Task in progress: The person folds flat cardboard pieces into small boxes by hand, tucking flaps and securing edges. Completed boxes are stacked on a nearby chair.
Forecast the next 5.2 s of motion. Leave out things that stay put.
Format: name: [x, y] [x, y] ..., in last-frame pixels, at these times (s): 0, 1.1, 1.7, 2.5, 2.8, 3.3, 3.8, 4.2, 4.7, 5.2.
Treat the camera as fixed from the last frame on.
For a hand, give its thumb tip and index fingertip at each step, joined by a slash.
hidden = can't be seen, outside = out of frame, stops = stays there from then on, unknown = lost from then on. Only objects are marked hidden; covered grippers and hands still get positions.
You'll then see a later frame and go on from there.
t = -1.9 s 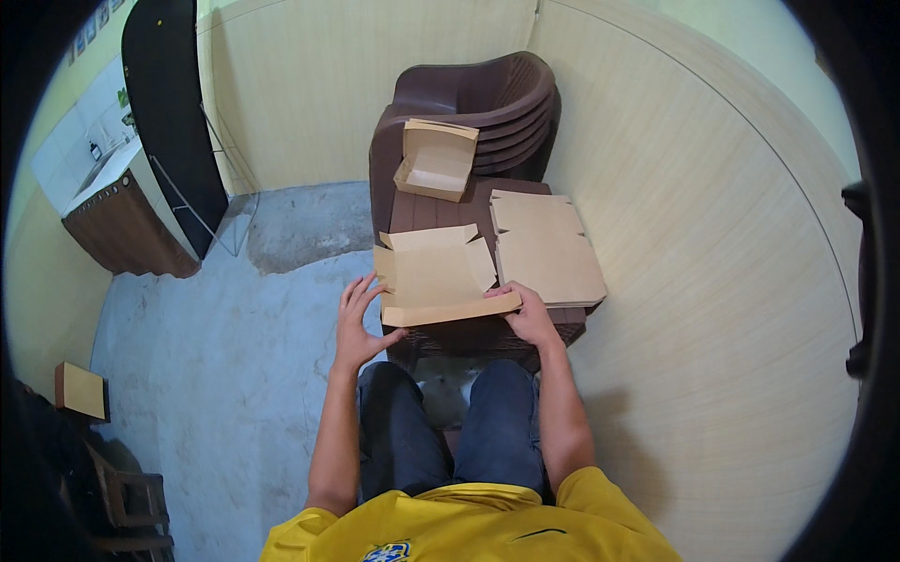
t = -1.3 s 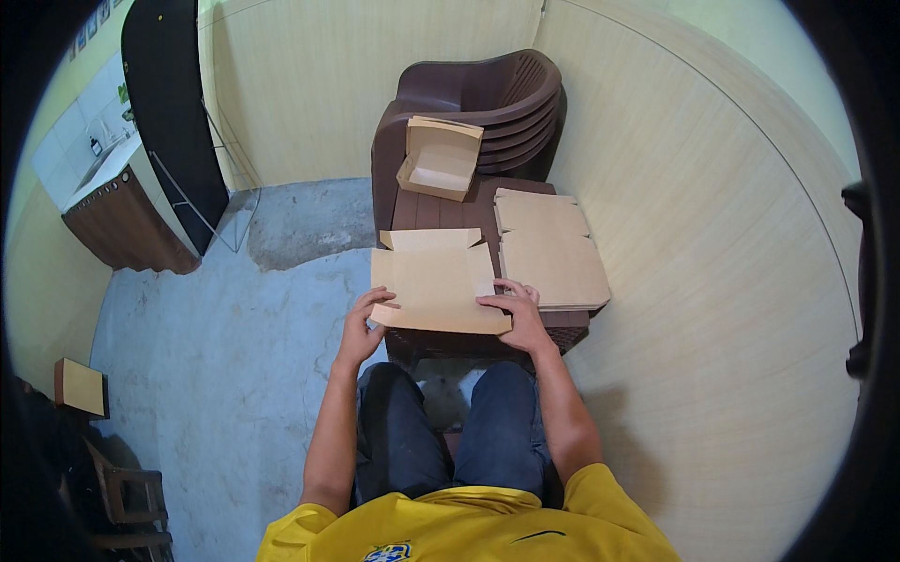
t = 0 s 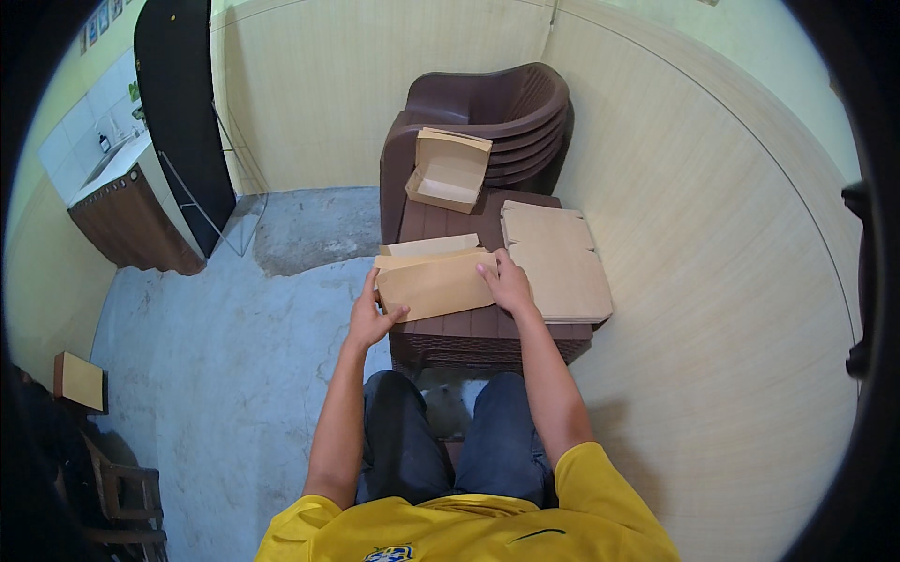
brown cardboard box blank: [435, 281] [436, 285] [434, 283] [435, 284] [434, 284] [432, 285] [436, 294] [434, 304] [439, 292] [441, 312]
left hand: [405, 310]/[376, 265] [418, 308]/[397, 273] [439, 309]/[422, 279] [419, 309]/[412, 281] [410, 311]/[400, 277] [408, 319]/[372, 292] [391, 333]/[392, 322] [384, 305]/[378, 294] [395, 295]/[393, 285] [401, 317]/[403, 301]
right hand: [479, 267]/[493, 263] [469, 288]/[468, 271] [441, 304]/[451, 271] [453, 310]/[473, 262] [468, 312]/[468, 264] [465, 310]/[479, 254] [494, 323]/[486, 307] [492, 346]/[474, 325] [473, 315]/[477, 301] [487, 318]/[480, 286]

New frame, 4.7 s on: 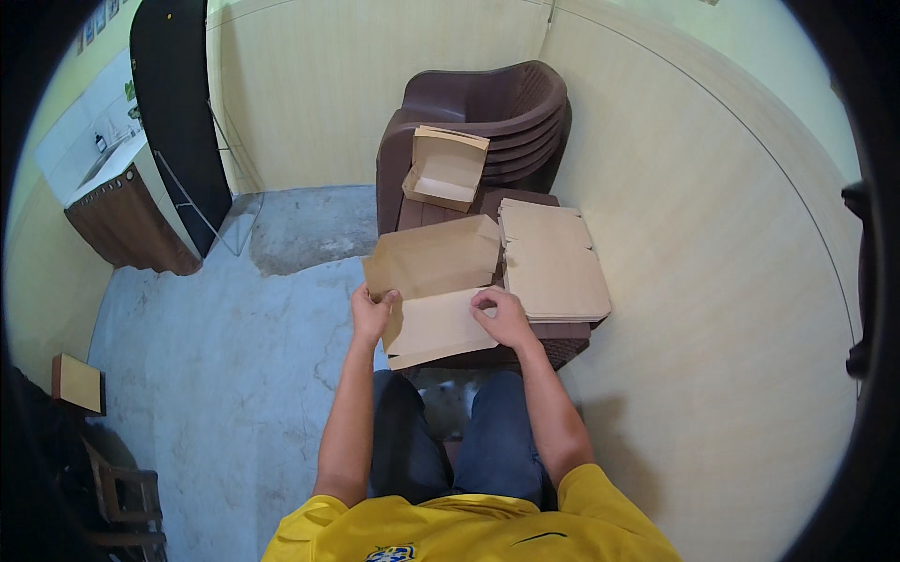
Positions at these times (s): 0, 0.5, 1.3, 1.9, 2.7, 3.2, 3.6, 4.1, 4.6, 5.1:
brown cardboard box blank: [436, 291] [439, 311] [439, 314] [444, 301] [444, 318] [446, 328] [440, 332] [438, 329] [441, 328] [433, 327]
left hand: [392, 294]/[391, 284] [399, 316]/[400, 300] [395, 322]/[398, 297] [404, 290]/[402, 287] [397, 300]/[401, 286] [387, 318]/[409, 299] [398, 316]/[409, 296] [428, 314]/[419, 289] [434, 316]/[415, 286] [417, 368]/[378, 304]
right hand: [470, 314]/[475, 300] [485, 317]/[478, 285] [492, 314]/[478, 288] [470, 282]/[475, 263] [487, 287]/[478, 279] [503, 295]/[477, 290] [431, 317]/[430, 288] [434, 310]/[442, 284] [447, 303]/[466, 279] [447, 307]/[462, 277]

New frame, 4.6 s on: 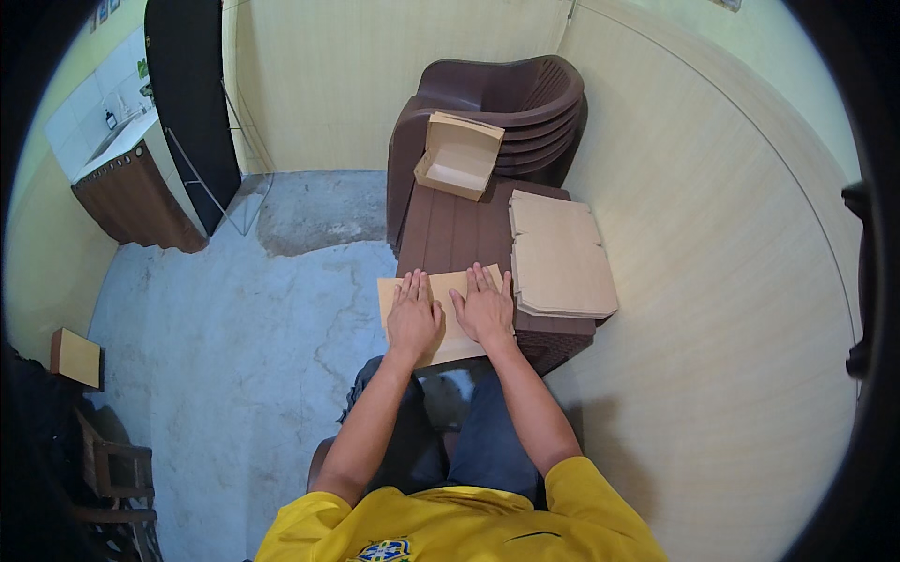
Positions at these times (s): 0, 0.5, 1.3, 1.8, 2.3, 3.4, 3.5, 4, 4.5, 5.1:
brown cardboard box blank: [446, 316] [438, 314] [462, 241] [449, 290] [448, 282] [445, 255] [444, 256] [445, 266] stops
left hand: [440, 303]/[423, 272] [419, 354]/[384, 288] [344, 308]/[352, 304] [413, 344]/[390, 324] [417, 333]/[403, 327] [396, 303]/[394, 300] [395, 301]/[391, 301] [395, 306]/[392, 305] [413, 319]/[406, 295] [475, 321]/[470, 313]
right hand: [454, 291]/[474, 268] [453, 294]/[470, 265] [507, 275]/[506, 265] [494, 334]/[504, 322] [498, 331]/[507, 324] [496, 299]/[497, 301] [497, 302]/[497, 306] [501, 301]/[506, 310] [498, 291]/[495, 301] [488, 314]/[490, 304]

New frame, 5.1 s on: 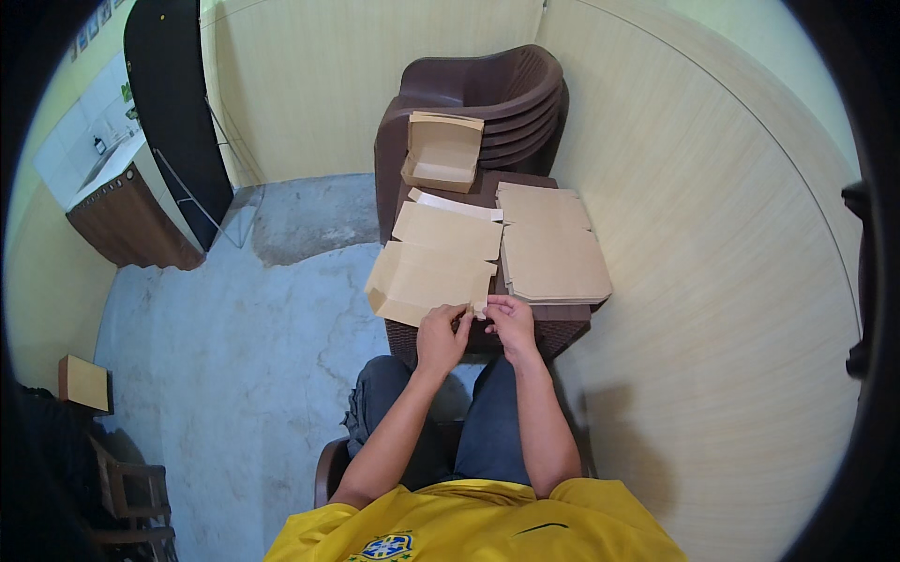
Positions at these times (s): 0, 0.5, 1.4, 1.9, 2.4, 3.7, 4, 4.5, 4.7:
brown cardboard box blank: [439, 260] [436, 256] [435, 256] [440, 255] [440, 258] [425, 272] [420, 269] [421, 265] [433, 265]
left hand: [469, 316]/[464, 308] [464, 297]/[462, 298] [464, 300]/[463, 300] [470, 300]/[468, 303] [479, 306]/[473, 304] [471, 305]/[472, 306] [469, 302]/[467, 302] [466, 289]/[455, 282] [465, 296]/[459, 296]
right hand: [482, 308]/[484, 298] [476, 303]/[484, 290] [473, 301]/[490, 294] [476, 303]/[491, 295] [480, 302]/[494, 293] [472, 305]/[477, 302] [473, 303]/[481, 291] [481, 292]/[486, 282] [481, 283]/[487, 272]

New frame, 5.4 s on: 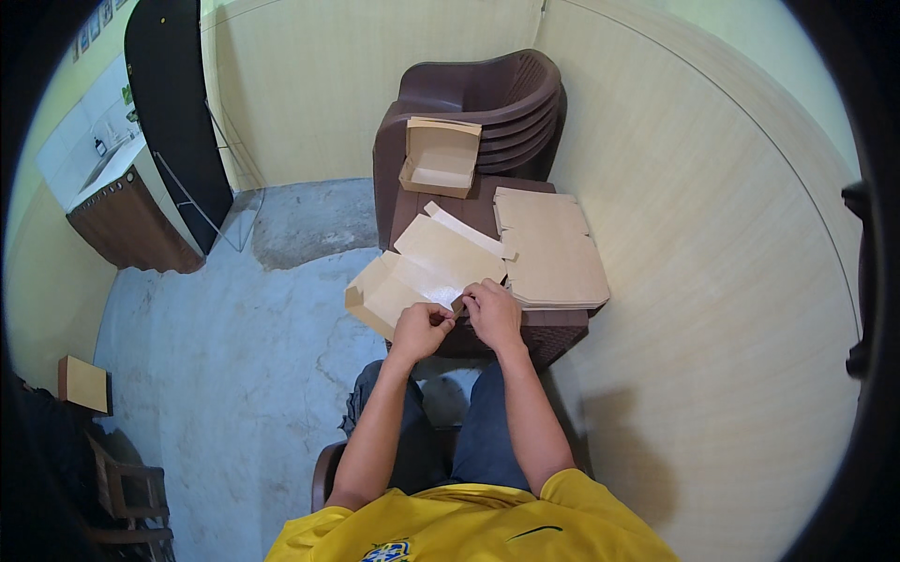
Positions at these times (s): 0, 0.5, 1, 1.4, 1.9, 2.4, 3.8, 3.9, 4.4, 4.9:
brown cardboard box blank: [427, 273] [408, 289] [408, 291] [410, 295] [411, 294] [413, 294] [414, 286] [415, 286] [415, 288] [410, 303]
left hand: [450, 321]/[447, 316] [457, 315]/[453, 294] [454, 293]/[452, 303] [453, 301]/[456, 303] [453, 303]/[457, 304] [457, 307]/[458, 303] [462, 301]/[460, 296] [459, 302]/[458, 297] [440, 298]/[437, 294] [369, 346]/[367, 332]
right hand: [467, 299]/[468, 294] [456, 307]/[453, 296] [453, 314]/[455, 294] [468, 307]/[467, 299] [460, 307]/[469, 298] [461, 307]/[474, 301] [461, 301]/[464, 294] [458, 302]/[463, 294] [467, 299]/[470, 291] [472, 312]/[467, 279]

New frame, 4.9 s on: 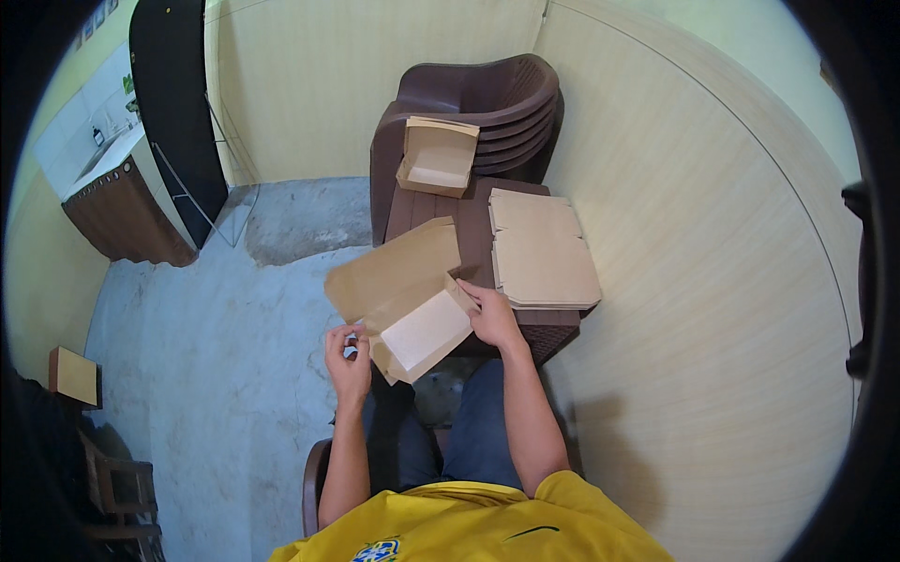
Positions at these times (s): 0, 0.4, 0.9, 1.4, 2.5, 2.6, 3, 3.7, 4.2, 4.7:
brown cardboard box blank: [405, 299] [407, 281] [411, 280] [411, 278] [410, 277] [409, 276] [414, 273] stops
left hand: [363, 341]/[362, 327] [388, 354]/[389, 336] [412, 353]/[408, 341] [419, 340]/[415, 333] [431, 347]/[428, 343] [431, 346]/[431, 340] [434, 340]/[437, 336] stops
right hand: [465, 310]/[461, 277] [451, 316]/[454, 281] [430, 348]/[428, 341] [442, 332]/[443, 322] [443, 335]/[440, 326] [443, 333]/[441, 325] [446, 327]/[444, 323] [447, 331]/[444, 325] stops

